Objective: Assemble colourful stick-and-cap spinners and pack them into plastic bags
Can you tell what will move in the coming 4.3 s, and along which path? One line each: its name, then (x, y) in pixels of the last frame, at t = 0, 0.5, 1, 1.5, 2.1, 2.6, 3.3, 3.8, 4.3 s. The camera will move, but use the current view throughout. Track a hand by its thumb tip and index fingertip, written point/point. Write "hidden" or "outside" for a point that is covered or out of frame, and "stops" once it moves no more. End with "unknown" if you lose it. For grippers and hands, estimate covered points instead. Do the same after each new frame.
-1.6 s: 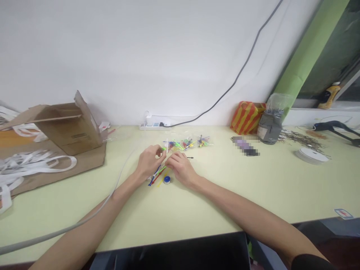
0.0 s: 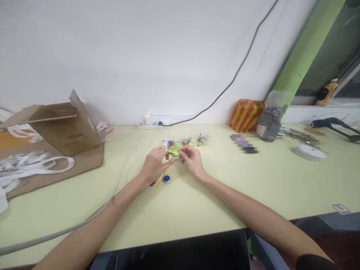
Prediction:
left hand: (176, 158)/(170, 160) (176, 159)/(172, 158) (172, 157)/(169, 162) (166, 157)/(169, 162) (163, 158)/(167, 164) (163, 158)/(167, 163) (173, 159)/(173, 162) (175, 161)/(172, 165) (175, 161)/(173, 164)
right hand: (178, 152)/(178, 153) (178, 153)/(176, 154) (176, 155)/(175, 158) (176, 157)/(175, 162) (176, 160)/(174, 166) (175, 160)/(175, 165) (177, 153)/(177, 159) stops

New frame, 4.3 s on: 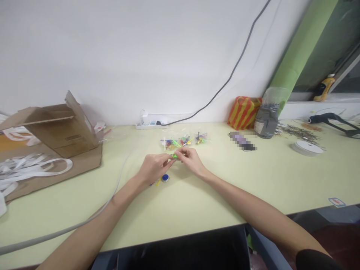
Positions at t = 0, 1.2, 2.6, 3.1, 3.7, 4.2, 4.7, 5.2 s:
green cap: (174, 157) (183, 158) hidden hidden hidden hidden hidden hidden
blue cap: (165, 178) (165, 178) (172, 171) (173, 165) (172, 171) (174, 167) (177, 165) (177, 153)
left hand: (173, 160)/(171, 163) (167, 157)/(173, 143) (165, 156)/(171, 150) (171, 159)/(173, 162) (167, 156)/(169, 158) (162, 151)/(165, 150) (163, 154)/(169, 153) (174, 162)/(176, 152)
right hand: (175, 152)/(176, 158) (179, 158)/(178, 161) (172, 170)/(174, 170) (173, 163)/(175, 165) (173, 162)/(173, 164) (172, 171)/(172, 170) (176, 168)/(175, 167) (177, 155)/(176, 153)

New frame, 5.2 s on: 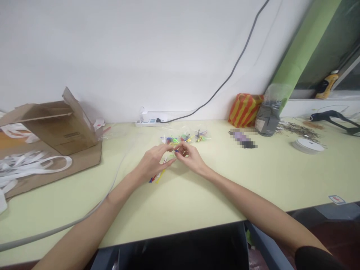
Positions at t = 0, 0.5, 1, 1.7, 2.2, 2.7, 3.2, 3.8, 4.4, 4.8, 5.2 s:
blue cap: (177, 151) (167, 149) (164, 146) (165, 145) (166, 147) (175, 157) stops
blue stick: (151, 180) (151, 180) (151, 180) (160, 176) (169, 153) (184, 144) (185, 147) (178, 151) (175, 155) stops
left hand: (174, 159)/(176, 149) (165, 152)/(168, 148) (161, 149)/(163, 146) (162, 148)/(164, 146) (164, 151)/(165, 147) (175, 159)/(178, 156) (172, 160)/(175, 157) (178, 162)/(174, 160) (175, 159)/(172, 160) (174, 159)/(172, 159) (173, 158)/(175, 149)
right hand: (177, 153)/(176, 151) (174, 159)/(171, 161) (158, 175)/(153, 172) (163, 169)/(163, 170) (175, 151)/(172, 154) (185, 145)/(184, 144) (185, 146)/(183, 145) (177, 152)/(178, 155) (175, 155)/(174, 157) stops

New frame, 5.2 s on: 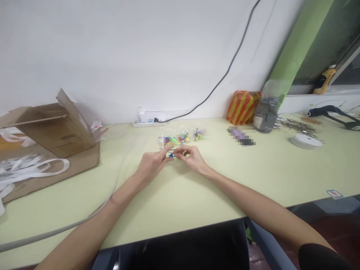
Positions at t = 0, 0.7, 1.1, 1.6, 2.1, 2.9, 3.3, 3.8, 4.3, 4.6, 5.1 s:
blue cap: (172, 155) (171, 155) (171, 155) (173, 156) (179, 156) (178, 164) (179, 164) (180, 164) hidden hidden hidden
blue stick: (173, 154) (171, 154) (172, 154) (174, 154) (176, 154) (176, 160) (180, 160) (182, 160) stops
yellow cap: hidden hidden hidden hidden hidden hidden hidden (151, 162) (151, 159) (153, 150) (163, 152)
yellow stick: (155, 176) (155, 176) (155, 176) (155, 176) (155, 176) (155, 176) (155, 176) (155, 176) (155, 176) (153, 173) (165, 178)
left hand: (171, 158)/(173, 149) (171, 158)/(171, 154) (171, 157)/(171, 154) (173, 159)/(173, 155) (170, 156)/(170, 157) (172, 161)/(168, 165) (170, 159)/(166, 165) (149, 158)/(145, 163) (152, 162)/(151, 162) (154, 153)/(155, 152) (166, 155)/(166, 152)
right hand: (175, 154)/(173, 156) (176, 156)/(173, 154) (176, 155)/(173, 155) (174, 152)/(175, 155) (179, 151)/(180, 154) (177, 163)/(178, 163) (176, 163)/(178, 163) (174, 163)/(172, 165) (171, 167)/(165, 168) (165, 170)/(158, 169) (168, 174)/(168, 174)

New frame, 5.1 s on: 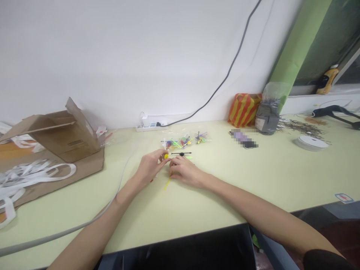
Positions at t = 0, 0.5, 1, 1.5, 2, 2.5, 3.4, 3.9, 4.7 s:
yellow cap: (166, 156) (168, 157) (172, 159) (172, 159) (168, 164) (177, 176) stops
yellow stick: (168, 182) (169, 164) (171, 161) (172, 162) (179, 153) (182, 148) (175, 161) (175, 172) (176, 174)
left hand: (169, 158)/(168, 156) (171, 161)/(172, 159) (178, 162)/(178, 160) (176, 162)/(178, 159) (176, 165)/(178, 166) (180, 180)/(181, 173) (168, 162)/(160, 172) (170, 173)/(156, 178) (170, 176)/(159, 185)
right hand: (171, 178)/(171, 178) (174, 161)/(173, 164) (179, 157)/(176, 158) (178, 159)/(178, 161) (187, 148)/(187, 152) (189, 144)/(190, 149) (177, 161)/(182, 164) (182, 171)/(190, 173) (182, 171)/(192, 173)

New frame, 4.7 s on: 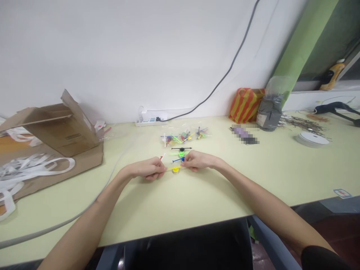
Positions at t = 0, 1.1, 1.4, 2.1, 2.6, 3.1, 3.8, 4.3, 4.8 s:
yellow cap: (175, 170) (176, 170) (176, 171) (175, 166) (184, 164) (189, 164) stops
yellow stick: (175, 169) (176, 170) (176, 170) (175, 165) (183, 163) (187, 164) (183, 165) stops
red cap: hidden hidden hidden hidden hidden hidden (145, 159) (165, 171) (166, 173)
left hand: (169, 171)/(158, 180) (170, 173)/(158, 175) (168, 174)/(157, 176) (167, 168)/(154, 172) (177, 164)/(166, 173) (160, 148)/(156, 156) (150, 164)/(145, 164) (171, 175)/(165, 171) (155, 162)/(148, 163)
right hand: (181, 166)/(191, 168) (184, 169)/(192, 170) (183, 170)/(190, 170) (182, 168)/(189, 168) (190, 163)/(198, 164) (192, 161)/(201, 162) (181, 154)/(185, 159) (183, 150)/(187, 157) (183, 150)/(187, 158)

